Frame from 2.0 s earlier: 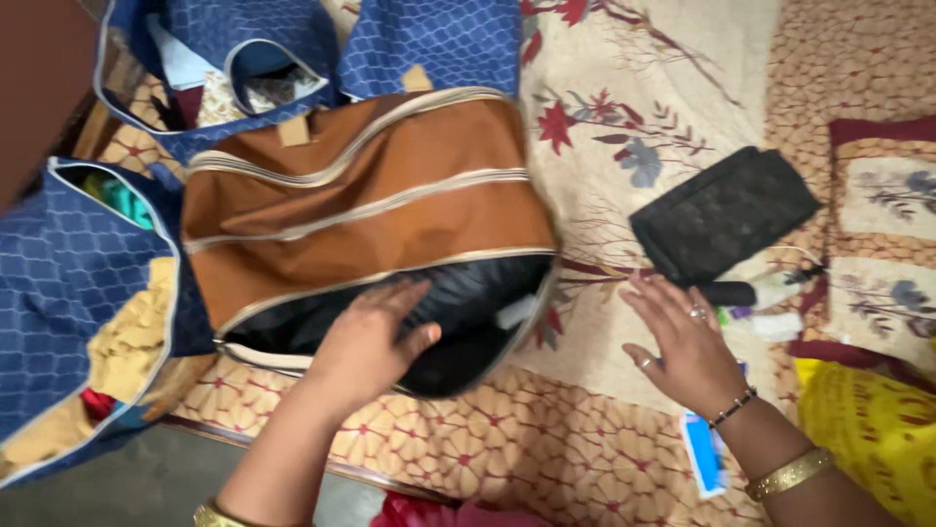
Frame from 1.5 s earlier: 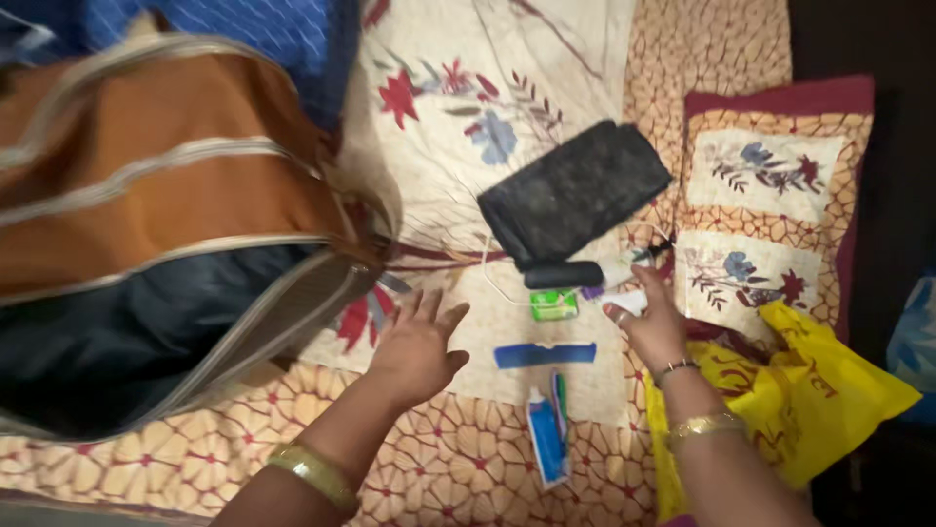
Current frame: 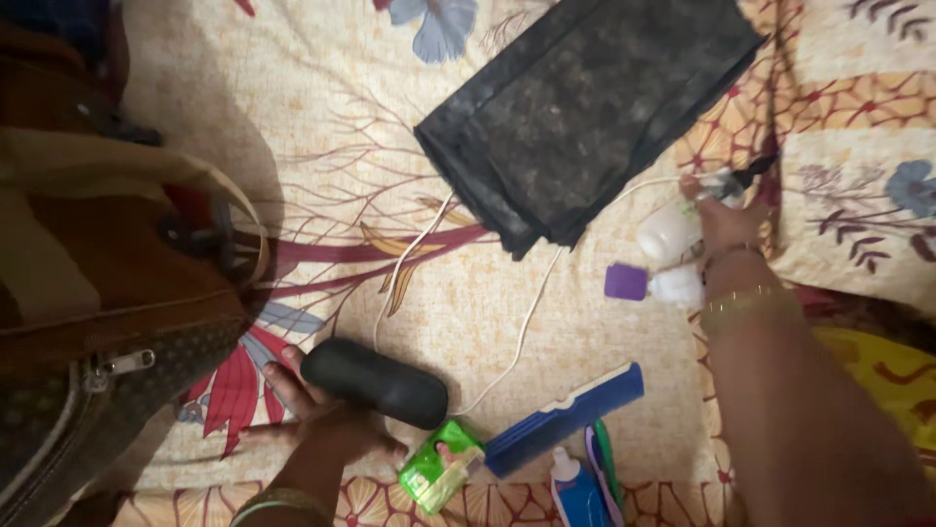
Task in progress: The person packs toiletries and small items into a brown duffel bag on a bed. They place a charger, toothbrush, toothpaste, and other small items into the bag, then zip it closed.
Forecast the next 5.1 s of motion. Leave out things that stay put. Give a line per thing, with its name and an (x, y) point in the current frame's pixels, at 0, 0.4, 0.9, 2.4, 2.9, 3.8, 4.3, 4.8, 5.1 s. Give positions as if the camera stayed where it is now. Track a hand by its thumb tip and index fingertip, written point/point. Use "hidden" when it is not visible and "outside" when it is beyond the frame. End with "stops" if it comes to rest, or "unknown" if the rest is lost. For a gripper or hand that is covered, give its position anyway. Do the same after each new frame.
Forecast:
purple charger plug: (626, 281) (626, 281) (626, 281) (358, 253) outside hidden hidden hidden hidden
white charging cable: (524, 325) (524, 325) (524, 325) (524, 325) (414, 454) hidden hidden hidden hidden
white bottle with black pump: (687, 220) (634, 254) (479, 305) (512, 272) stops
left hand: (404, 460)/(360, 373) (404, 459)/(356, 369) (403, 455)/(342, 357) (402, 448)/(343, 362) (353, 495)/(350, 434) unknown
right hand: (682, 191)/(740, 164) (600, 279)/(645, 234) (461, 329)/(500, 278) (364, 271)/(363, 206) outside/(395, 479) unknown

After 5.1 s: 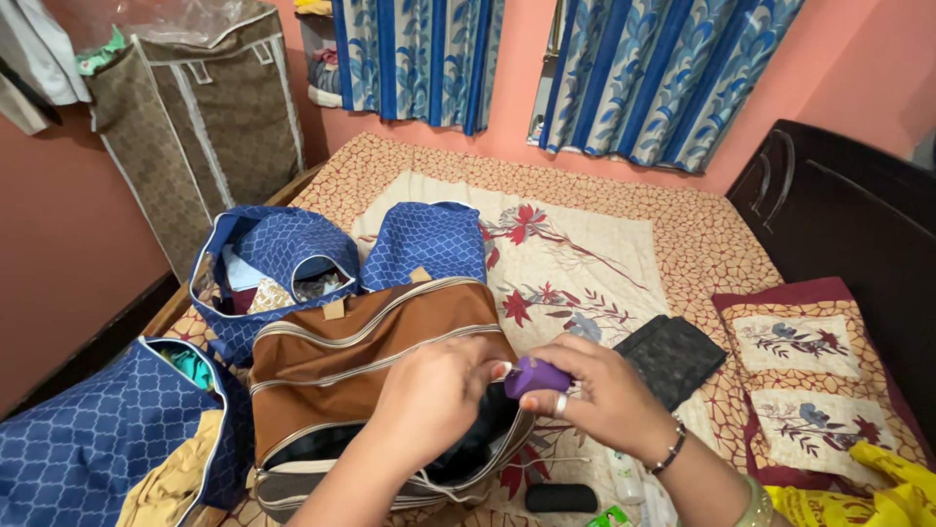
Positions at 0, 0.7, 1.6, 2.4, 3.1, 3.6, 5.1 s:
purple charger plug: (537, 378) (556, 386) (586, 389) (560, 331) (550, 372) (584, 287) (515, 390)
white charging cable: (436, 489) (446, 499) (497, 469) (525, 363) (585, 352) (553, 343) (517, 396)
left hand: (498, 367)/(491, 366) (521, 373)/(511, 377) (536, 400)/(544, 390) (548, 364)/(531, 337) (508, 298)/(502, 293) (549, 387)/(553, 388) (500, 343)/(500, 337)
right hand: (526, 406)/(528, 366) (547, 405)/(543, 367) (586, 380)/(556, 378) (548, 336)/(544, 319) (568, 387)/(544, 354) (576, 302)/(590, 269) (530, 403)/(511, 371)

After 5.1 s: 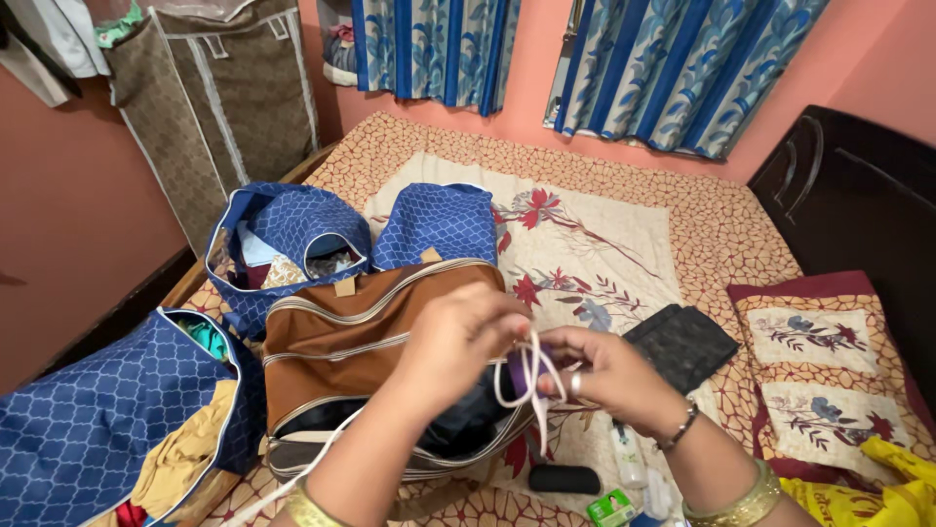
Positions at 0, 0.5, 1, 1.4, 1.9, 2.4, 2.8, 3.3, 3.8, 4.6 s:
purple charger plug: (528, 369) (567, 301) (530, 394) (545, 316) (526, 413) (553, 310) (556, 426) (579, 385) (530, 406) hidden
white charging cable: (529, 375) (555, 335) (551, 402) (547, 334) (538, 412) (553, 333) (571, 437) (607, 403) (554, 424) (477, 468)
left hand: (516, 321)/(516, 315) (534, 402)/(527, 392) (510, 346)/(510, 348) (540, 375)/(548, 377) (502, 360)/(491, 351) (543, 385)/(552, 387) (542, 400)/(536, 390) (561, 352)/(575, 342) (578, 402)/(527, 363) (471, 475)/(470, 479)
right hand: (542, 383)/(525, 350) (564, 314)/(583, 286) (550, 403)/(526, 363) (555, 326)/(560, 307) (549, 410)/(523, 381) (565, 323)/(570, 292) (580, 433)/(557, 401) (614, 385)/(576, 361) (565, 388)/(554, 384) (523, 454)/(515, 458)

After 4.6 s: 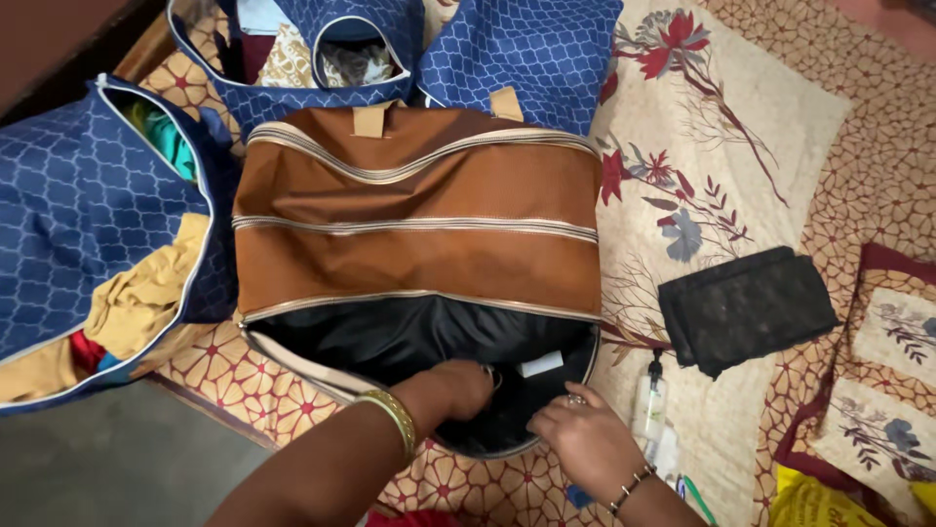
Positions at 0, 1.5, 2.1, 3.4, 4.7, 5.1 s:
white bottle with black pump: (649, 404) (649, 404) (640, 390) (515, 354) hidden (446, 397)
brown duffel bag: (420, 263) (434, 245) (434, 245) (423, 259) (451, 256) (470, 257)
left hand: (483, 402)/(480, 399) (530, 376)/(546, 374) (619, 434)/(619, 385) (402, 444)/(398, 438) (402, 504)/(397, 481) (389, 497)/(396, 465)
right hand: (555, 437)/(542, 433) (631, 465)/(610, 442) (639, 400)/(653, 397) (528, 379)/(522, 324) (378, 391)/(379, 389) (495, 408)/(478, 405)

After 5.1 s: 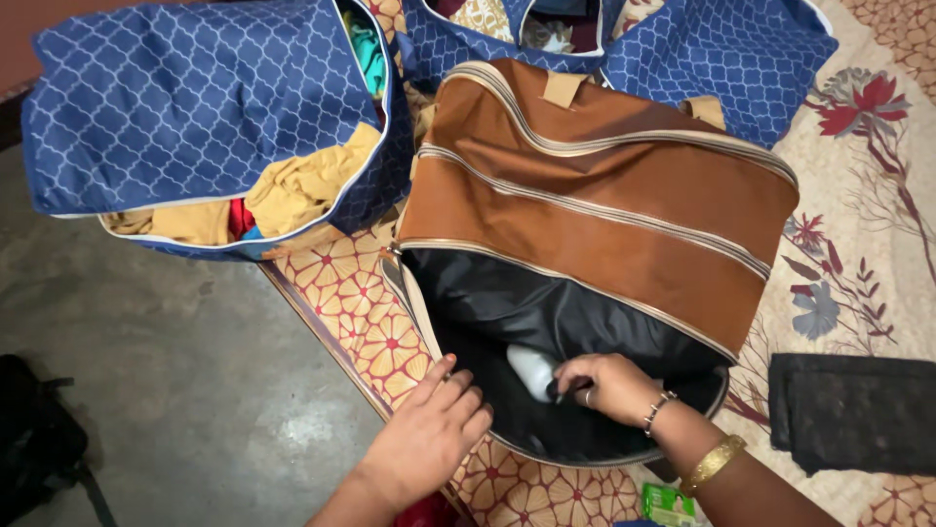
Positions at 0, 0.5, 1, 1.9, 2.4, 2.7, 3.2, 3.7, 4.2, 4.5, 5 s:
green soap packet: (668, 505) (668, 505) (668, 505) (668, 505) (668, 505) (668, 505) (668, 505) (674, 513) outside outside outside
blue comb: outside outside outside outside outside outside outside outside outside outside (672, 513)
brown duffel bag: (588, 249) (591, 244) (587, 250) (556, 242) (519, 199) stops
left hand: (468, 437)/(482, 411) (472, 430)/(483, 409) (474, 431)/(488, 409) (475, 412)/(497, 378) (577, 456)/(640, 421) outside outside outside/(657, 484) outside/(651, 514) outside outside
right hand: (575, 402)/(560, 392) (550, 410)/(547, 378) (555, 406)/(556, 388) (655, 367)/(650, 349) (822, 516)/(821, 485) outside outside outside outside outside outside

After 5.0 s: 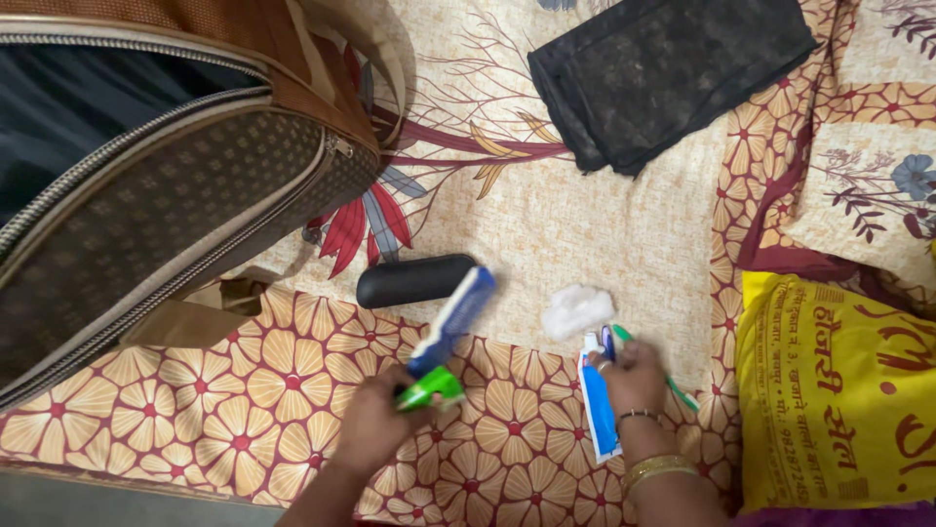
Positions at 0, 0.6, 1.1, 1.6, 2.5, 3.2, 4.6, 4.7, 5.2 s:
black glasses case: (414, 280) (414, 280) (414, 280) (414, 280) (414, 280) (414, 280) (385, 316) (260, 302) outside
green soap packet: (430, 389) (384, 356) (192, 471) outside (125, 325) hidden outside outside hidden
blue comb: (452, 321) (385, 297) hidden hidden hidden (257, 339) stops
brown duffel bag: (146, 117) (146, 117) (146, 117) (249, 124) (225, 117) (104, 123) outside stops
left hand: (437, 409)/(413, 392) (386, 390)/(374, 360) outside/(157, 455) outside outside outside (367, 365)/(404, 340) (210, 402)/(291, 324) outside
right hand: (593, 359)/(626, 350) (452, 365)/(448, 334) (203, 479)/(196, 406) outside (159, 349)/(155, 340) (176, 163)/(106, 151) (513, 307)/(502, 292) (442, 260)/(430, 245) (244, 260)/(214, 237)

